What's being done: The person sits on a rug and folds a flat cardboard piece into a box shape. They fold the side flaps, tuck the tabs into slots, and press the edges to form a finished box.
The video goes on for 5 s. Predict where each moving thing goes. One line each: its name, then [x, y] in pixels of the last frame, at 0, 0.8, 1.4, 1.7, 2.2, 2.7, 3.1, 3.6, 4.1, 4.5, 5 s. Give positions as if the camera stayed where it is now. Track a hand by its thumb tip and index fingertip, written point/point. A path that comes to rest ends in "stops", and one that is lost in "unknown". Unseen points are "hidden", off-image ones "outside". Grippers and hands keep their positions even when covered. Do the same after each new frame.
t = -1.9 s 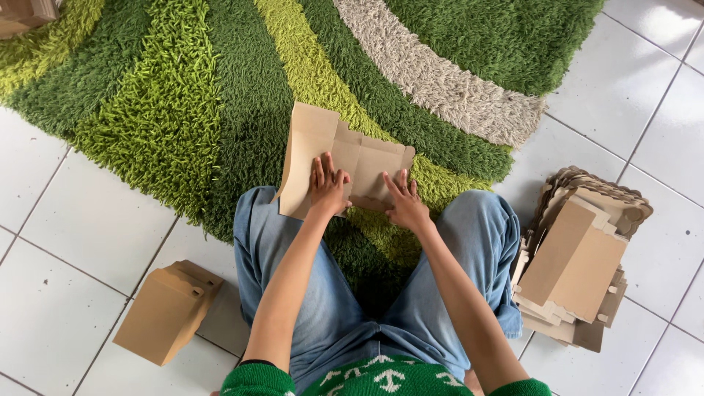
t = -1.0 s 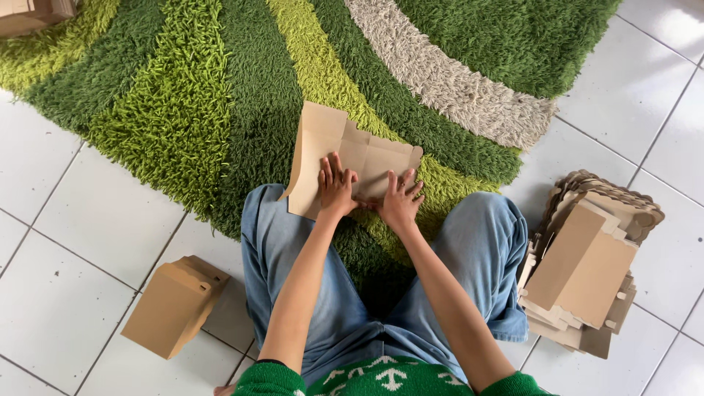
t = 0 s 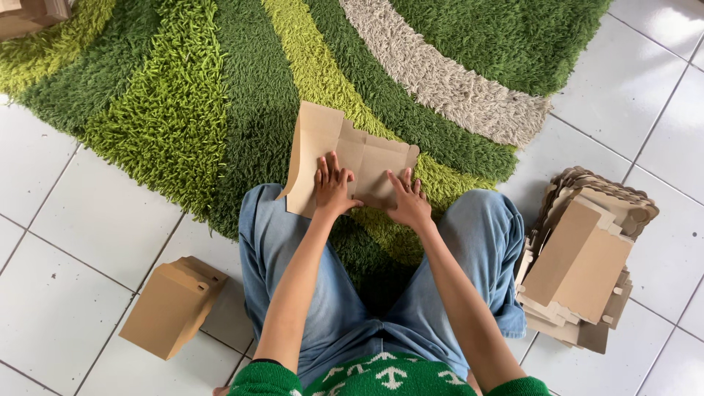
flat brown cardboard box blank with scalloped edge: [351, 164] [351, 163] [353, 156] [368, 159] [374, 168] stops
left hand: [361, 204]/[349, 180] [355, 203]/[349, 183] [341, 206]/[362, 175] [367, 209]/[374, 179] [374, 203]/[377, 202] [369, 193]/[358, 185] [367, 196]/[359, 184] stops
right hand: [386, 211]/[389, 172] [388, 213]/[388, 174] [401, 188]/[394, 190] [414, 192]/[412, 191] [402, 207]/[399, 202] [386, 195]/[397, 188] [383, 198]/[396, 184] [386, 197]/[394, 186] [381, 201]/[393, 194] [375, 199]/[394, 186] [389, 200]/[396, 191]

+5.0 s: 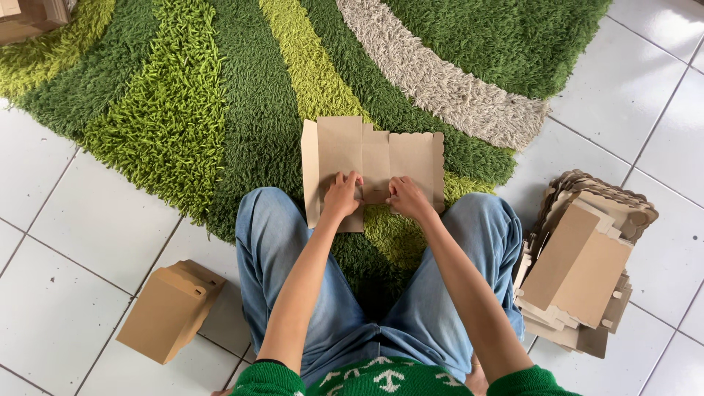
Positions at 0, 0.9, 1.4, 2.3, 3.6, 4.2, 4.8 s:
left hand: [361, 202]/[357, 184] [362, 201]/[358, 185] [365, 202]/[359, 186] [365, 201]/[358, 185] [366, 224]/[365, 192] [351, 216]/[356, 206] [351, 188]/[335, 178]
right hand: [387, 203]/[393, 194] [384, 202]/[390, 193] [376, 203]/[390, 195] [382, 201]/[388, 194] [378, 200]/[375, 198] [391, 210]/[396, 214] [375, 193]/[384, 194]

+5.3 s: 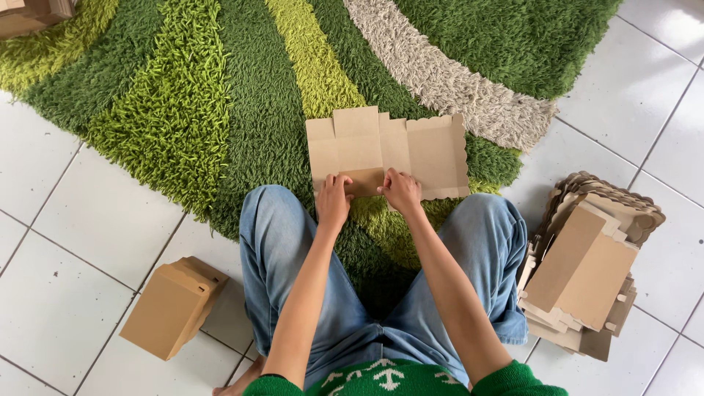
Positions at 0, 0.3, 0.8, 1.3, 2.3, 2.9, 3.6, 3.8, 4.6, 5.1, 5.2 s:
left hand: [351, 196]/[347, 185] [348, 193]/[339, 182] [346, 198]/[330, 182] [342, 196]/[330, 181] [342, 196]/[330, 181] [351, 196]/[336, 182] [354, 200]/[336, 184] [351, 196]/[335, 183] [331, 185]/[323, 169] stops
right hand: [378, 190]/[386, 187] [359, 195]/[383, 182] [363, 196]/[384, 180] [382, 194]/[385, 186] [381, 194]/[385, 186] [362, 195]/[384, 182] [368, 196]/[382, 188] [360, 196]/[384, 183] [373, 184]/[373, 166] [364, 223]/[363, 215] [360, 223]/[351, 208]

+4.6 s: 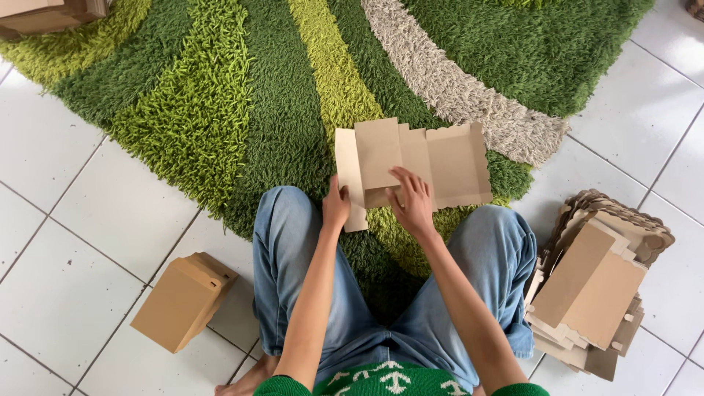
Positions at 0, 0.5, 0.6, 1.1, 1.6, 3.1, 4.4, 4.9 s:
left hand: [345, 188]/[337, 172] [340, 189]/[334, 173] [341, 189]/[333, 173] [354, 206]/[351, 196] [333, 199]/[327, 182] [332, 201]/[334, 182] [335, 203]/[334, 181] [334, 208]/[333, 183]
right hand: [387, 188]/[388, 171] [376, 226]/[375, 219] [372, 226]/[363, 211] [364, 206]/[369, 203] [361, 204]/[370, 199] [355, 209]/[368, 199] [367, 206]/[369, 194] [367, 206]/[369, 198]

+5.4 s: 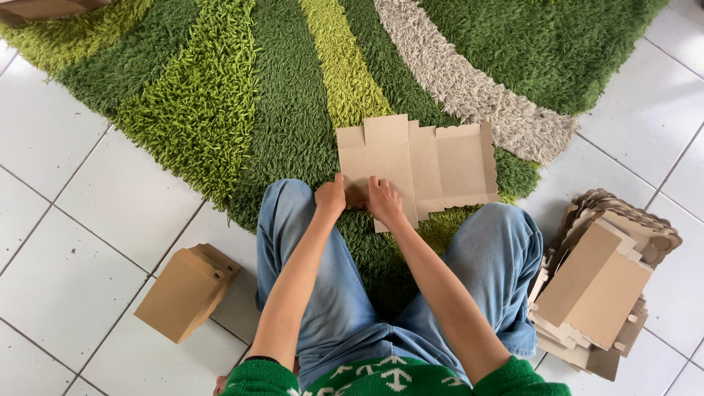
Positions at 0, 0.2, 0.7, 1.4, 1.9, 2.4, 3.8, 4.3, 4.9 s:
flat brown cardboard box blank with scalloped edge: [415, 167] [414, 167] [416, 168] [401, 169] [398, 154] [395, 154] [399, 152] stops
left hand: [337, 198]/[337, 176] [337, 196]/[338, 174] [352, 184]/[341, 179] [345, 170]/[341, 169] [367, 206]/[353, 202] [367, 223]/[365, 202] [361, 192]/[351, 179] [377, 206]/[383, 194] [382, 207]/[353, 164]
right hand: [364, 205]/[372, 189] [369, 203]/[372, 192] [368, 202]/[367, 188] [407, 211]/[395, 207] [358, 207]/[349, 190] [377, 203]/[358, 180] [432, 196]/[444, 188] [396, 206]/[410, 197] [386, 210]/[421, 164]

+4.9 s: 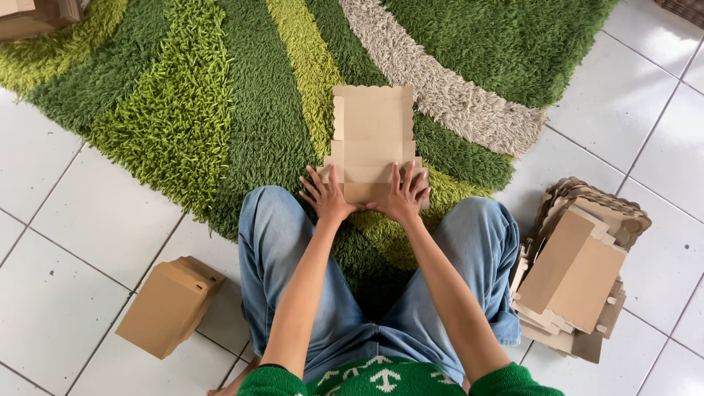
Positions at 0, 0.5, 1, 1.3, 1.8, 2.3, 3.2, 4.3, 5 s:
left hand: [362, 207]/[331, 167] [357, 208]/[326, 161] [338, 209]/[319, 165] [320, 200]/[319, 163] [333, 194]/[330, 177] [321, 196]/[332, 194] [332, 198]/[339, 191] [343, 202]/[347, 199] [351, 199]/[344, 190]
right hand: [366, 210]/[396, 162] [377, 208]/[403, 164] [401, 208]/[421, 164] [414, 204]/[421, 165] [421, 193]/[419, 183] [425, 198]/[418, 193] [413, 199]/[411, 192] [391, 203]/[389, 201] [393, 202]/[392, 193]

